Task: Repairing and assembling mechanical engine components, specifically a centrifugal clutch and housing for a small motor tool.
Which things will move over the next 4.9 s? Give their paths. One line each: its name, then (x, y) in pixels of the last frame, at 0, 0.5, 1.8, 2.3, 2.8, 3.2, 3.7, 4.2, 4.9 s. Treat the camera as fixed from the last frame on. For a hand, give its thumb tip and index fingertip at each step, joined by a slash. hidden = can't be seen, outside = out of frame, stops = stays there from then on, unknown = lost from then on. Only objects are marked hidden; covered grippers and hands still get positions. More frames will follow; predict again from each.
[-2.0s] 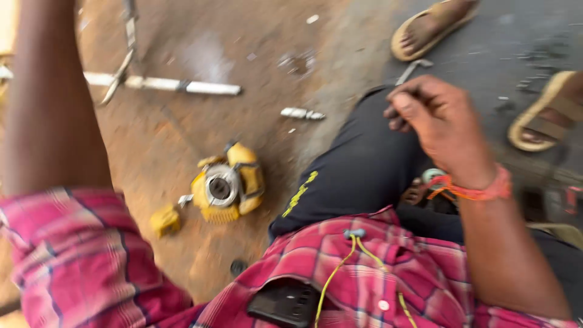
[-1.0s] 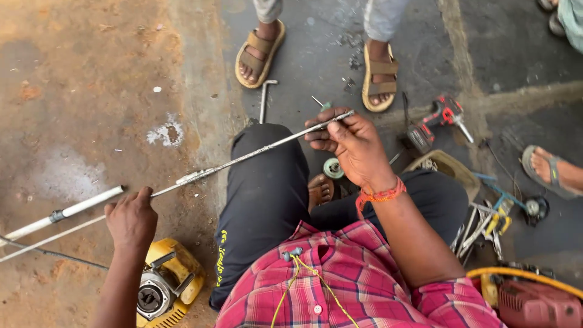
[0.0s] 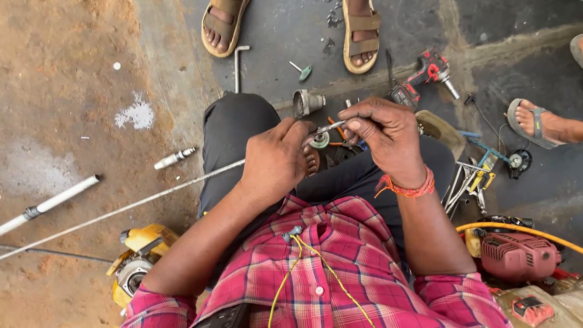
long thin metal drive shaft: (173, 190) (183, 184) (182, 175) (180, 187) stops
round metal clutch drum: (320, 140) (320, 140) (317, 131) (382, 115) (377, 119) (357, 125) (366, 120) (348, 126) (351, 126)
left hand: (299, 148)/(310, 128) (328, 145)/(323, 126) (316, 148)/(304, 132) (309, 150)/(299, 142) (307, 151)/(298, 141) (311, 151)/(302, 141) (313, 152)/(305, 136) (310, 151)/(304, 138) (305, 148)/(302, 141)
right hand: (350, 120)/(343, 115) (351, 127)/(347, 124) (313, 142)/(319, 135) (375, 140)/(390, 128) (367, 145)/(384, 140) (349, 152)/(363, 145) (362, 155)/(378, 147) (352, 157)/(366, 108) (349, 136)/(339, 100)

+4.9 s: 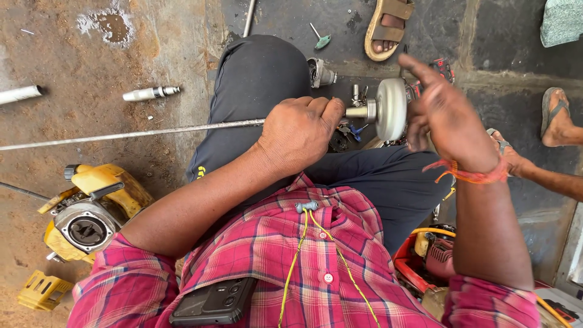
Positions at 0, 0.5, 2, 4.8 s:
left hand: (331, 121)/(330, 112) (333, 121)/(333, 113) (332, 121)/(322, 99) outside
right hand: (389, 120)/(385, 77) (425, 111)/(398, 66) (392, 133)/(405, 61) unknown

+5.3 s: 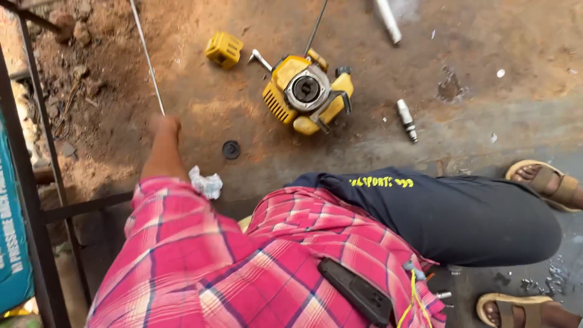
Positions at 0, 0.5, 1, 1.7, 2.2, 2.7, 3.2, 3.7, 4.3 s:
long thin metal drive shaft: (148, 62) (204, 16) hidden hidden hidden hidden hidden hidden hidden
round metal clutch drum: hidden outside outside outside (452, 313) (457, 305) (457, 315) (452, 312) (459, 324)
left hand: (175, 119)/(167, 119) (220, 62)/(196, 46) (459, 117)/(442, 123) (458, 324)/(467, 320) (443, 286)/(452, 281) (459, 288)/(455, 280) (447, 289)/(453, 282) (452, 302)/(458, 297) (447, 302)/(459, 297)

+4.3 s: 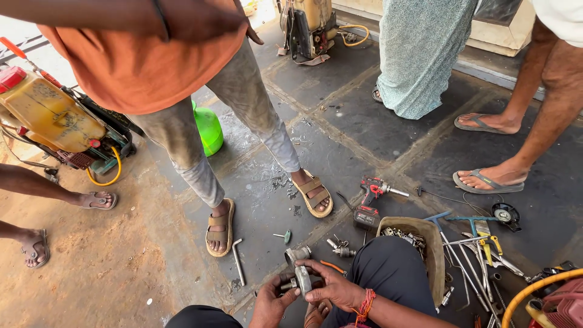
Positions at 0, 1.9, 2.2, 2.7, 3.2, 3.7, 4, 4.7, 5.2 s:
round metal clutch drum: (302, 280) (302, 291) (289, 248) (287, 254) (285, 252) (293, 251) (299, 254) (302, 257) (302, 260)
left hand: (299, 290)/(295, 278) (296, 316)/(288, 297) (290, 261)/(273, 234) (293, 267)/(281, 248) (294, 266)/(281, 245) (290, 265)/(285, 247) (289, 265)/(286, 250) (295, 274)/(287, 246) (302, 276)/(291, 257)
right hand: (309, 296)/(297, 265) (315, 278)/(296, 286) (307, 233)/(284, 237) (305, 237)/(287, 235) (302, 234)/(286, 232) (300, 273)/(292, 234) (311, 245)/(302, 237) (312, 246)/(304, 242) (310, 250)/(302, 249)

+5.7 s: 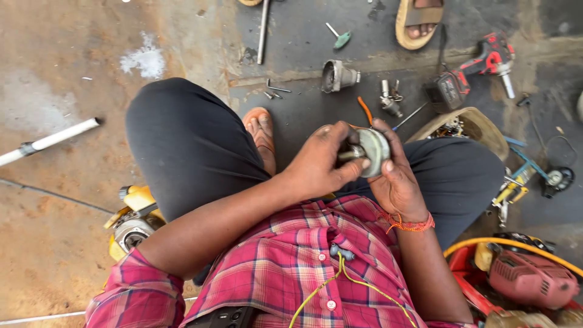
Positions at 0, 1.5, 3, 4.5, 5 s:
round metal clutch drum: (369, 152) (428, 127) (364, 151) (355, 135) hidden
flanged aluminium clutch housing: (339, 76) (393, 152) (350, 145) (354, 132) (304, 142)
left hand: (362, 162)/(350, 140) (364, 178)/(373, 165) (326, 105)/(336, 115) (333, 95)/(347, 104) (246, 105)/(277, 76)
right hand: (388, 162)/(375, 122) (457, 135)/(427, 108) (346, 171)/(380, 119) (333, 195)/(362, 139) (270, 158)/(285, 89)

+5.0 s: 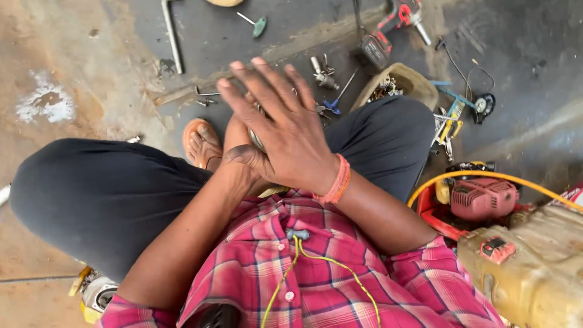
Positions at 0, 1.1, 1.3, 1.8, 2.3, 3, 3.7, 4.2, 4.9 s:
round metal clutch drum: hidden (274, 96) (277, 94) (262, 115) (181, 104) (100, 122) (266, 108) (267, 120) (249, 114)
flanged aluminium clutch housing: (259, 137) (272, 96) (273, 94) (261, 111) (189, 102) (121, 110) (264, 107) (266, 117) (247, 112)
small steel hammer: hidden hidden hidden hidden (368, 205) (361, 171) (395, 219) (352, 143) (325, 122)
left hand: (186, 112)/(210, 75) (217, 85)/(224, 82) (220, 94)/(230, 97) (216, 84)/(259, 83) (153, 79)/(200, 77) (130, 80)/(150, 73) (231, 82)/(267, 79) (233, 87)/(262, 85) (209, 85)/(242, 82)
right hand: (224, 160)/(220, 86) (268, 114)/(270, 80) (266, 113)/(273, 76) (326, 129)/(363, 71) (429, 180)/(433, 177) (361, 187)/(371, 177) (389, 232)/(389, 236) (348, 179)/(344, 158) (318, 158)/(315, 149)

